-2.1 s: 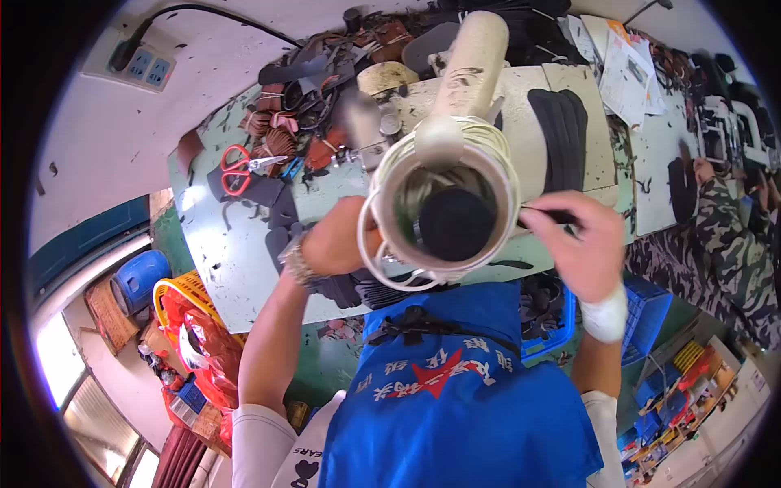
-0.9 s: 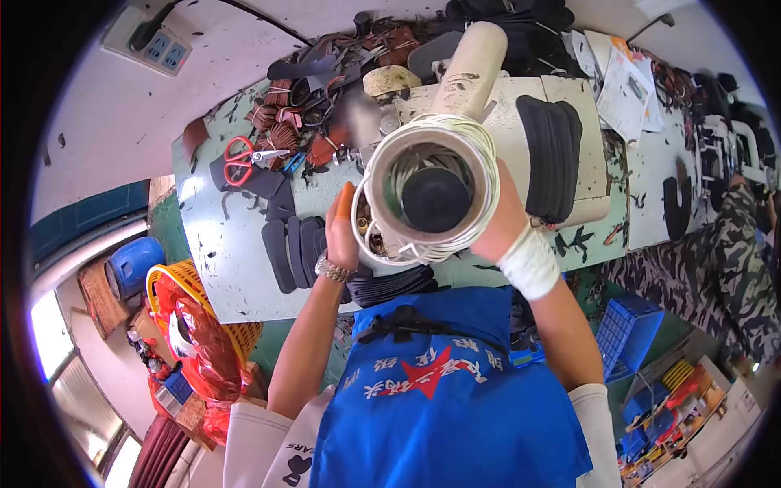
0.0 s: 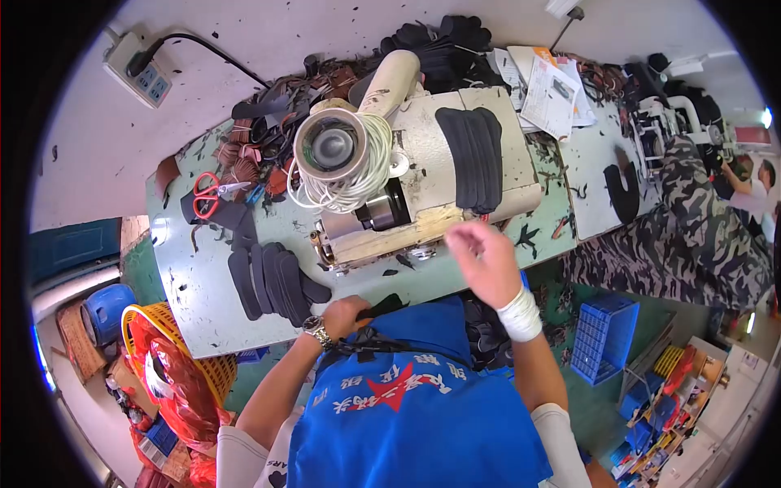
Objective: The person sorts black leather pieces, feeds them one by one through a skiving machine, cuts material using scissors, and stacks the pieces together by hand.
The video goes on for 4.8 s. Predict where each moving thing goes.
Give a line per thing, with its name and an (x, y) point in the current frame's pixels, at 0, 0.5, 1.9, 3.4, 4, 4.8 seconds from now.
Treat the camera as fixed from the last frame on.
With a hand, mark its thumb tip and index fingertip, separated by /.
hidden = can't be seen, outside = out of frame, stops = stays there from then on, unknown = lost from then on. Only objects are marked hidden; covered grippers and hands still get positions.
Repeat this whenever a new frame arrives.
stack of black leather strips: (372, 311) (332, 318) (302, 220) (309, 273) (324, 269) (287, 250)
left hand: (368, 322)/(366, 306) (345, 329)/(352, 317) (324, 236)/(311, 248) (311, 292)/(312, 289) (329, 286)/(330, 284) (301, 269)/(303, 267)
right hand: (445, 254)/(447, 251) (386, 297)/(379, 293) (468, 186)/(472, 173) (344, 173)/(341, 133) (355, 175)/(348, 136) (415, 203)/(421, 196)

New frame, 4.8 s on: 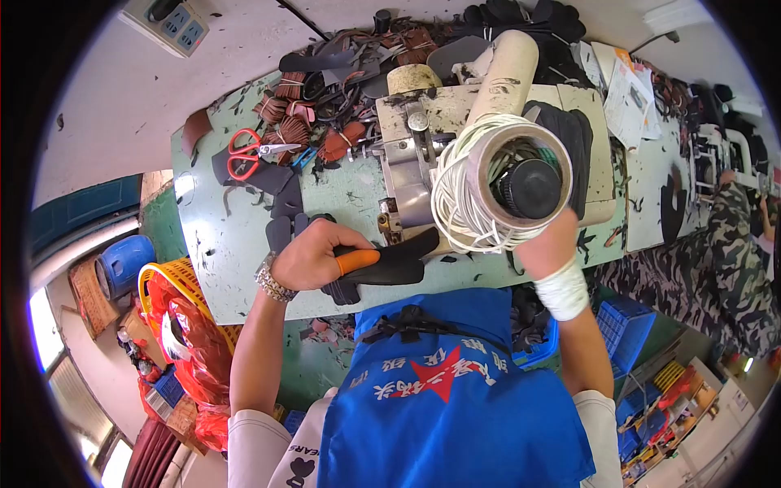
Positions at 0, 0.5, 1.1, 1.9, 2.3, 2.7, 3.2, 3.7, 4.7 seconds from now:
stack of black leather strips: (384, 264) (382, 248) (393, 244) hidden hidden hidden hidden hidden hidden
left hand: (368, 259)/(369, 256) (367, 230)/(364, 235) (387, 219)/(381, 228) (398, 222)/(401, 215) (392, 232)/(394, 222) (413, 227)/(409, 223) (389, 218)/(380, 223) (384, 231)/(385, 225) (402, 242)/(421, 206)
right hand: (510, 206)/(518, 201) (487, 191)/(493, 181) (580, 201)/(594, 184) (502, 221)/(510, 205) (610, 204)/(624, 190) (492, 216)/(498, 200) (517, 219)/(529, 201) (573, 210)/(593, 193) (528, 212)/(530, 203)

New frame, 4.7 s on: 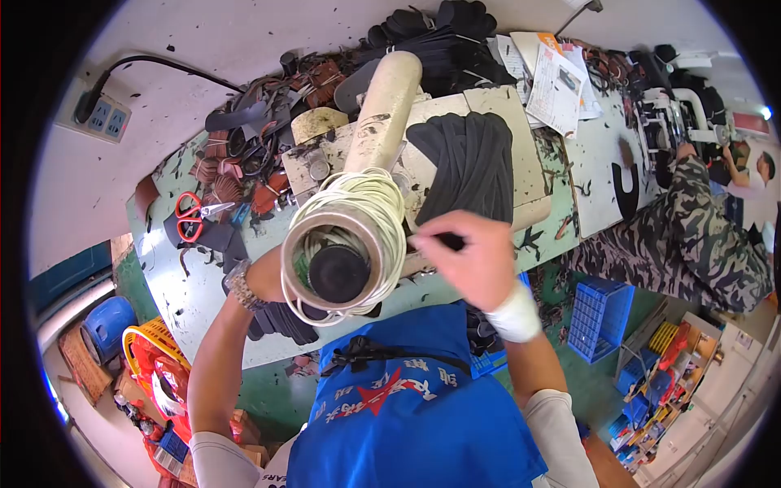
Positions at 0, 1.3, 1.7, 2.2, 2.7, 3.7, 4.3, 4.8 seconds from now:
bunch of black leather pieces: (281, 323) (281, 323) (281, 323) (281, 323) (272, 320) (230, 318) (177, 350) (160, 345)
fanned pile of dark leather pieces: (467, 168) (467, 168) (467, 168) (499, 157) (491, 174) hidden hidden hidden
left hand: (327, 288)/(341, 249) (342, 293)/(335, 289) (477, 302)/(476, 275) (509, 228)/(510, 174) (341, 319)/(284, 318) (266, 325)/(249, 313) (222, 375)/(210, 330) (195, 333)/(204, 313)
right hand: (434, 241)/(435, 231) (471, 237)/(477, 218) (480, 228)/(488, 211) (504, 166)/(507, 144) (472, 283)/(470, 278) (292, 346)/(300, 331) (210, 349)/(219, 326) (199, 361)/(195, 329)

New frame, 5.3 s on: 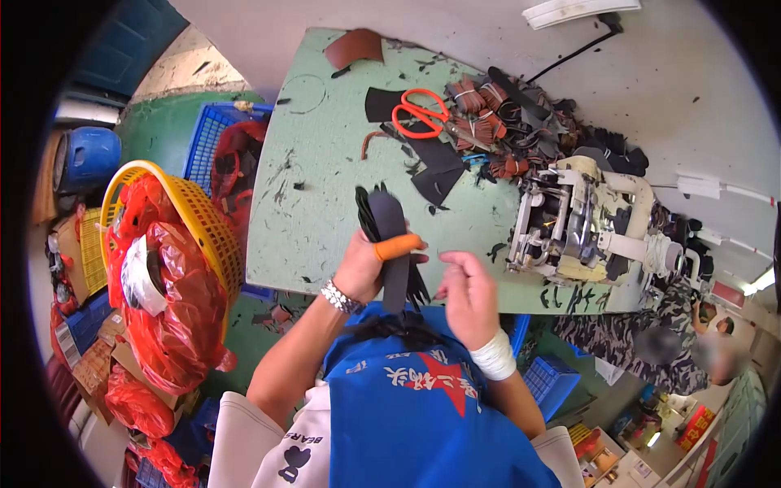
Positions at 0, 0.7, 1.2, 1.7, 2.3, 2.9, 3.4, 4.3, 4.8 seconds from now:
red-handled scissors: (438, 122) (438, 122) (438, 122) (438, 122) (538, 132) (555, 214) (559, 199) (578, 190) (539, 204)
bunch of black leather pieces: (392, 246) (413, 299) (431, 336) (368, 262) (323, 213) (337, 233) (344, 230) stops
left hand: (419, 242)/(410, 227) (419, 268)/(435, 247) (429, 272)/(435, 214) (378, 255)/(383, 236) (331, 229)/(322, 209) (321, 243)/(312, 222) (332, 234)/(318, 219) (323, 241)/(310, 223) (318, 239)/(310, 216)
right hand: (433, 277)/(438, 265) (464, 279)/(445, 280) (431, 304)/(403, 298) (397, 281)/(405, 277) (519, 94)/(516, 96) (526, 193)/(535, 204) (563, 169)/(549, 178) (599, 190)/(566, 180) (531, 182)/(530, 186)

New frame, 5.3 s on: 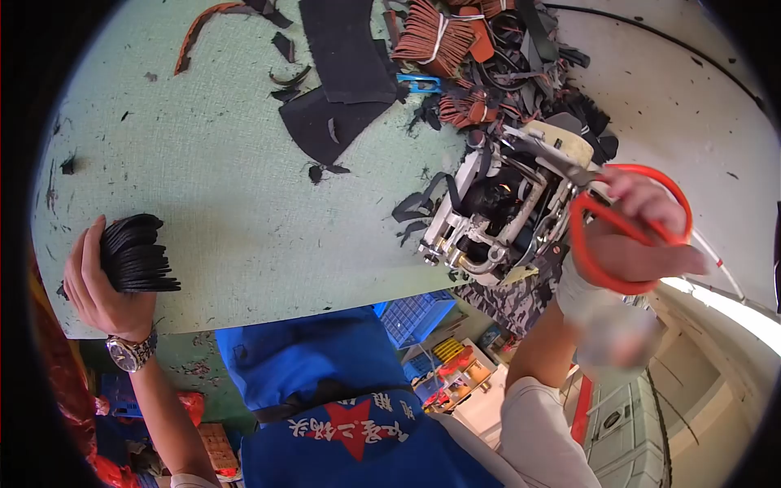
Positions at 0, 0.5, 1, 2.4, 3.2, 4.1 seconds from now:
red-handled scissors: (604, 201) (526, 197) (499, 191) (709, 274) outside outside
bunch of black leather pieces: (134, 256) (129, 261) (128, 263) (132, 244) (102, 264) (473, 391)
left hand: (123, 242)/(96, 218) (121, 248)/(94, 223) (121, 250)/(91, 225) (122, 237)/(96, 213) (123, 276)/(89, 237) (491, 382)/(495, 344)
right hand: (682, 251)/(623, 201) (516, 167)/(508, 183) (473, 176)/(483, 171) (735, 302)/(691, 271) (284, 287)/(296, 282) (466, 342)/(465, 331)

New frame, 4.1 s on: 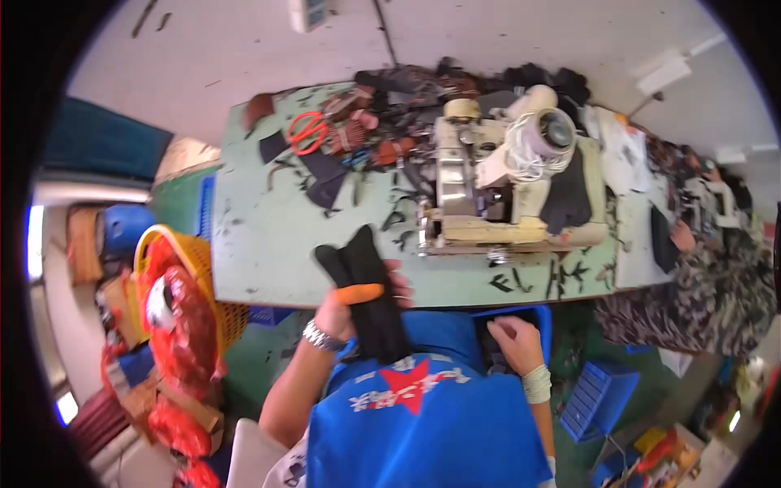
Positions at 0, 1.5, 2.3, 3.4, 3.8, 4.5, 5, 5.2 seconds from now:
bunch of black leather pieces: (366, 295) (359, 315) (361, 327) (487, 353) (487, 354) (485, 360) (492, 351) (502, 360)
left hand: (373, 282)/(391, 259) (363, 309)/(374, 287) (364, 323)/(372, 310) (483, 336)/(480, 323) (483, 339)/(479, 315) (503, 346)/(493, 332) (520, 349)/(513, 326) (514, 344)/(511, 313)
right hand: (493, 334)/(497, 326) (368, 330)/(377, 329) (379, 338)/(380, 336) (512, 354)/(512, 348) (517, 358)/(519, 339) (505, 369)/(496, 353) (493, 362)/(498, 344) (496, 381)/(488, 363)

